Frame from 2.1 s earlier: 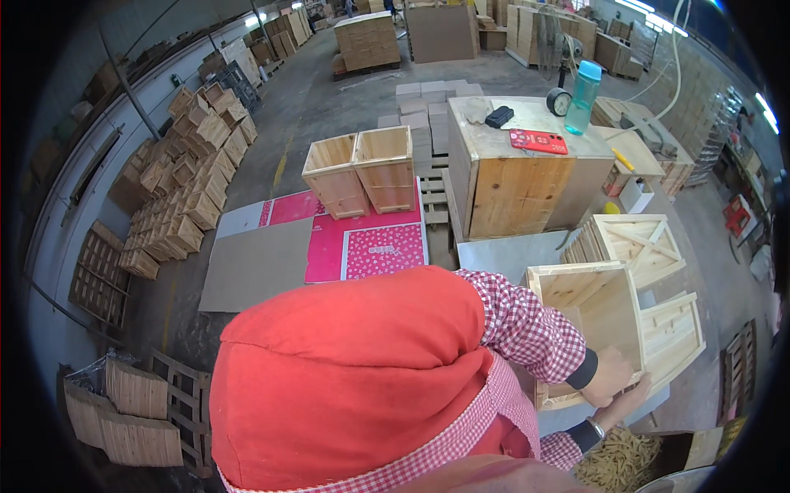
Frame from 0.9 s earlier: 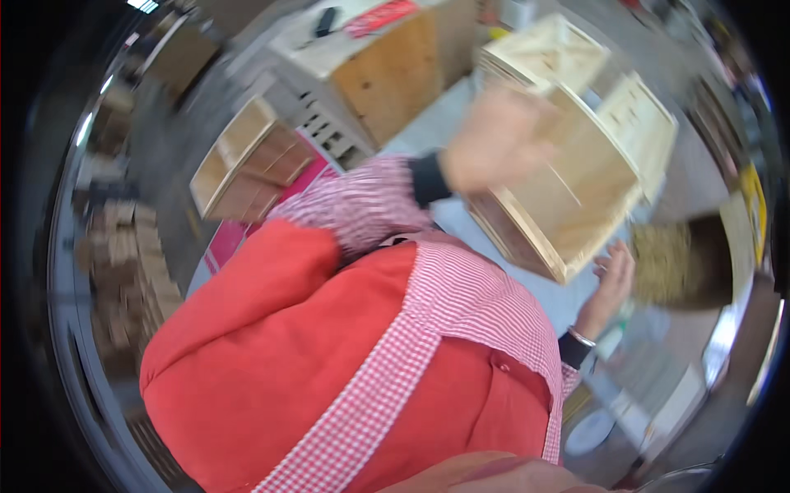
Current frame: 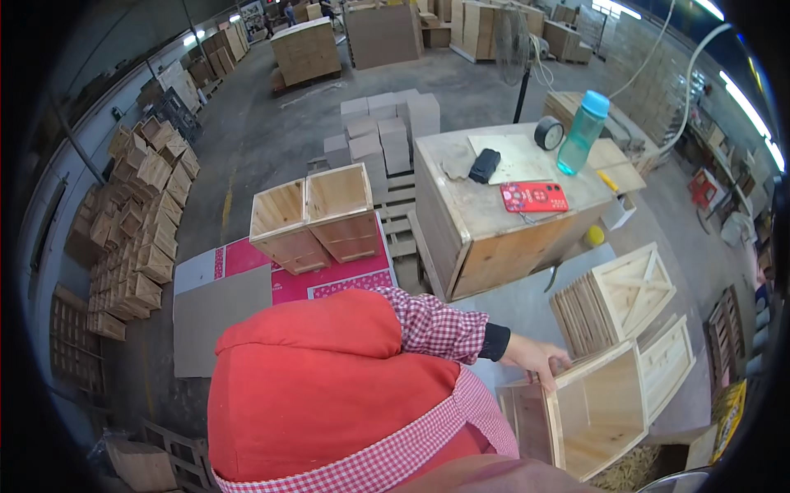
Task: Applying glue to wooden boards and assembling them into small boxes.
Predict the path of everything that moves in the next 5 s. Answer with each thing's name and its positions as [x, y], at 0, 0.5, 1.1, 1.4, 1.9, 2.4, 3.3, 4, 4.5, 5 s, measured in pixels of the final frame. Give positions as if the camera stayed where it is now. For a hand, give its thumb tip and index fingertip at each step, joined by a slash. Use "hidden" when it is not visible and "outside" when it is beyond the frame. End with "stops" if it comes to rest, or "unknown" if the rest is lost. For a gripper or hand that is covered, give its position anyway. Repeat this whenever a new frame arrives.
open wooden box: [578, 413] [571, 409] [386, 369] [306, 359] [276, 304] [284, 276] stops
left hand: [550, 388]/[564, 369] [571, 368]/[570, 363] [339, 377]/[344, 356] [279, 372]/[281, 357] [281, 316]/[289, 314] [300, 293]/[305, 292] [358, 349]/[354, 350] [414, 357]/[399, 360] [401, 369]/[387, 369] [410, 382]/[399, 381]
right hand: [570, 486]/[579, 479] [583, 458]/[591, 448] [481, 400]/[481, 384] [473, 395]/[474, 380] [469, 376]/[472, 372] [465, 370]/[470, 367] unknown

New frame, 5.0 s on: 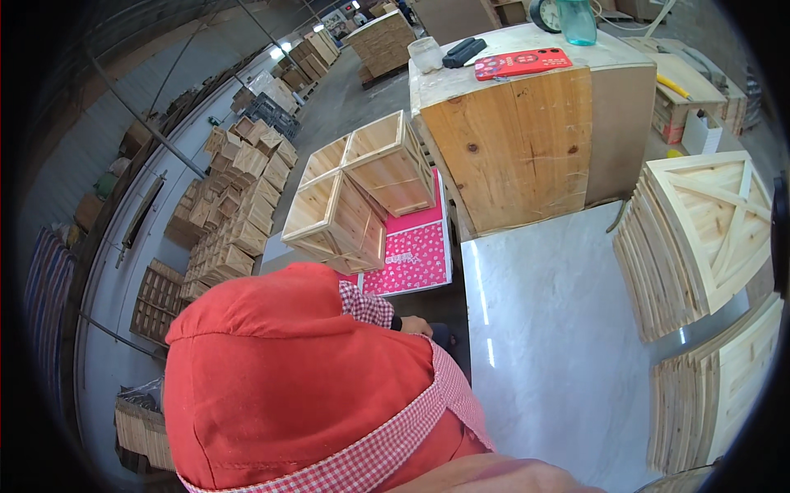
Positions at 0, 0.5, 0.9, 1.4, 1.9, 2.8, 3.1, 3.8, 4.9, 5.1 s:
left hand: [432, 346]/[423, 344] [273, 316]/[254, 317] [134, 342]/[129, 340] [139, 325]/[139, 324] [408, 286]/[420, 286] [478, 432]/[508, 431] [490, 465]/[518, 465] [477, 483]/[507, 486] [461, 444]/[493, 454] [459, 446]/[493, 455]
right hand: [495, 467]/[493, 468] [500, 475]/[501, 476] [511, 477]/[515, 477] [513, 489]/[518, 489] [514, 487]/[520, 487] [486, 428]/[483, 428] [493, 459]/[492, 455] [486, 474]/[486, 469] [473, 441]/[468, 443] [471, 442]/[472, 442]

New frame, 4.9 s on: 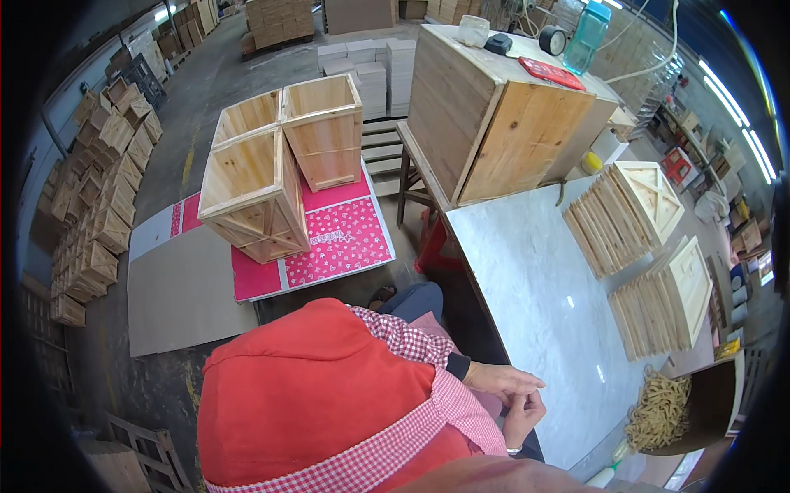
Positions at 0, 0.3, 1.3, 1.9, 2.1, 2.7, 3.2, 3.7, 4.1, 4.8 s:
right hand: [522, 388]/[515, 393] [525, 388]/[520, 390] [518, 383]/[514, 385] [522, 384]/[517, 389] [525, 383]/[516, 390] [524, 382]/[515, 387] [519, 385]/[515, 388] [525, 372]/[522, 375] [524, 371]/[520, 376] [523, 373]/[520, 382]

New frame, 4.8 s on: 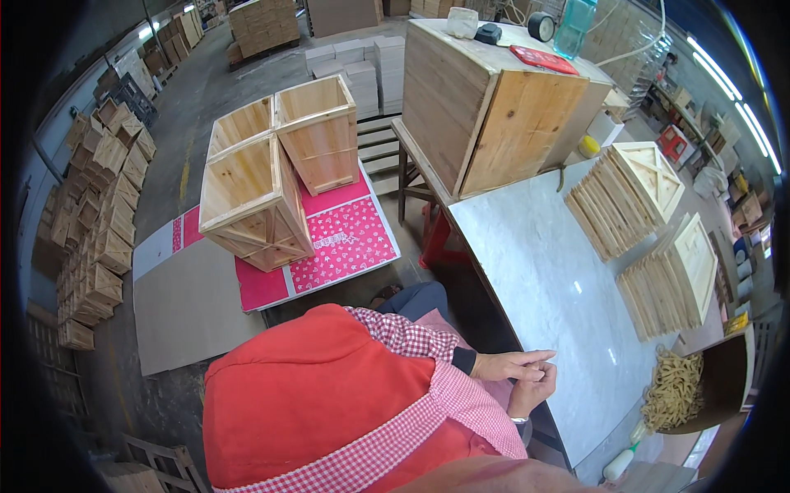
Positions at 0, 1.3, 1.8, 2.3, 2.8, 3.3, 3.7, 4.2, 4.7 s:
pair of wooden panels: [695, 264] [695, 264] [695, 264] [695, 264] [695, 264] [695, 264] [695, 256] [684, 314] [662, 380]
left hand: [538, 374]/[553, 354] [528, 307]/[550, 313] [538, 328]/[551, 326] [523, 313]/[534, 312] [509, 302]/[515, 301] [569, 349]/[570, 354] [663, 244]/[656, 242] [661, 320]/[676, 280] [609, 398]/[631, 379]
right hand: [536, 361]/[534, 370] [540, 332]/[532, 338] [536, 341]/[535, 349] [535, 337]/[533, 351] [504, 321]/[517, 306] [563, 366]/[564, 360] [699, 314]/[691, 320] [677, 382]/[666, 385] [633, 463]/[651, 445]

